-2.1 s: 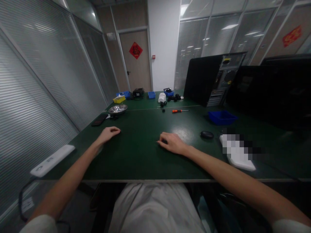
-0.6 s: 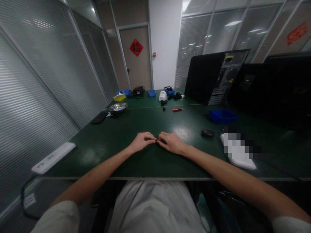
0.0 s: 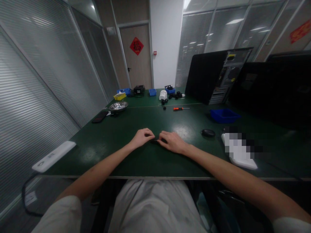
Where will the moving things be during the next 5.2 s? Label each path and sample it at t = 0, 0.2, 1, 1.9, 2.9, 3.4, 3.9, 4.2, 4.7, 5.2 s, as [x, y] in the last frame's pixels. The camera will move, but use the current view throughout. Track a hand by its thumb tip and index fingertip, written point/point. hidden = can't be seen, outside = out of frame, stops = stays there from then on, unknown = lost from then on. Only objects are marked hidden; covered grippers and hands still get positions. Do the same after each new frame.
small black plastic part: [155, 140] [155, 139] [132, 130] [96, 128] [96, 129] [96, 129] [98, 128] [103, 128] [155, 138] [155, 140]
left hand: [154, 137]/[155, 138] [155, 137]/[157, 137] [131, 132]/[133, 128] [95, 129]/[98, 127] [96, 129]/[96, 129] [95, 129]/[95, 129] [97, 128]/[96, 127] [104, 128]/[102, 127] [154, 136]/[155, 138] [154, 141]/[156, 139]

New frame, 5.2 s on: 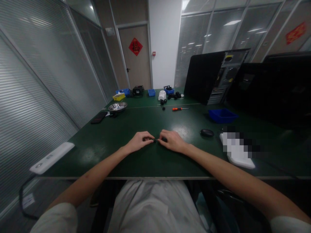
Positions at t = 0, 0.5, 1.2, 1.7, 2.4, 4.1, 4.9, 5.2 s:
small black plastic part: [155, 140] [155, 140] [154, 140] [156, 140] [117, 127] hidden [98, 129] [140, 131]
left hand: [153, 141]/[155, 139] [153, 141]/[155, 139] [152, 137]/[153, 135] [153, 143]/[157, 138] [116, 129]/[117, 126] unknown

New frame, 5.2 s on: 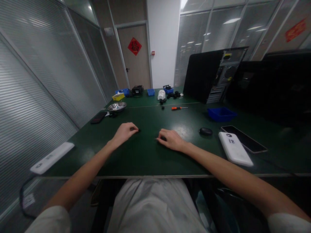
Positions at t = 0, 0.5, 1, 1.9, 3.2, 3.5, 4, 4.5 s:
small black plastic part: [139, 130] [153, 136] [154, 139] [155, 141] [155, 139] [152, 137] [95, 129] [90, 131]
left hand: [137, 131]/[139, 130] [152, 139]/[153, 135] [153, 140]/[155, 138] [154, 141]/[155, 140] [154, 141]/[155, 139] [151, 139]/[154, 137] [97, 129]/[97, 128] [91, 130]/[90, 128]

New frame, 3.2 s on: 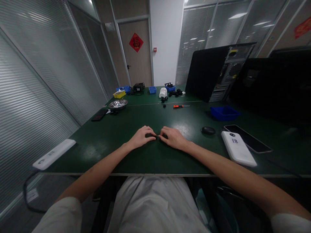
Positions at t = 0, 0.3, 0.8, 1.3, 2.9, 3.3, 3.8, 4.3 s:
small black plastic part: [156, 137] [154, 135] [97, 127] [91, 128] [89, 128] [135, 127] [156, 136] [156, 137]
left hand: [156, 139]/[157, 137] [153, 137]/[156, 135] [98, 127]/[98, 125] [92, 127]/[91, 125] [90, 127]/[90, 128] [133, 128]/[135, 128] [155, 138]/[157, 135] [155, 138]/[157, 136]

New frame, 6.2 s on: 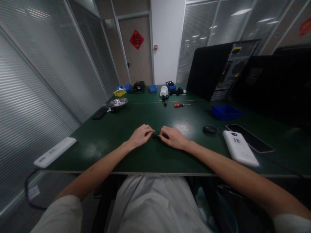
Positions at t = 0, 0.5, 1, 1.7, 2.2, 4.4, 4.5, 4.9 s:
small black plastic part: [154, 135] [155, 134] [100, 124] [89, 125] hidden hidden [103, 124] [157, 132]
left hand: [153, 134]/[156, 133] [154, 135]/[155, 133] [100, 126]/[101, 123] [89, 126]/[89, 124] unknown

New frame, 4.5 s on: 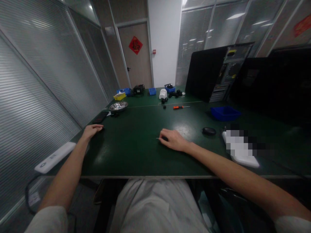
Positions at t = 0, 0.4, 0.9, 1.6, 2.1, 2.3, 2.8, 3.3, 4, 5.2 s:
small black plastic part: [103, 128] [156, 135] [157, 137] [157, 139] [158, 139] [158, 139] [157, 138] [159, 139] [123, 134] [90, 130]
left hand: [106, 127]/[104, 127] [155, 135]/[157, 135] [156, 138]/[157, 137] [156, 140]/[158, 139] [157, 140]/[159, 139] [157, 139]/[160, 139] [156, 136]/[157, 138] [158, 140]/[160, 138] [120, 135]/[123, 133] [90, 130]/[90, 130]

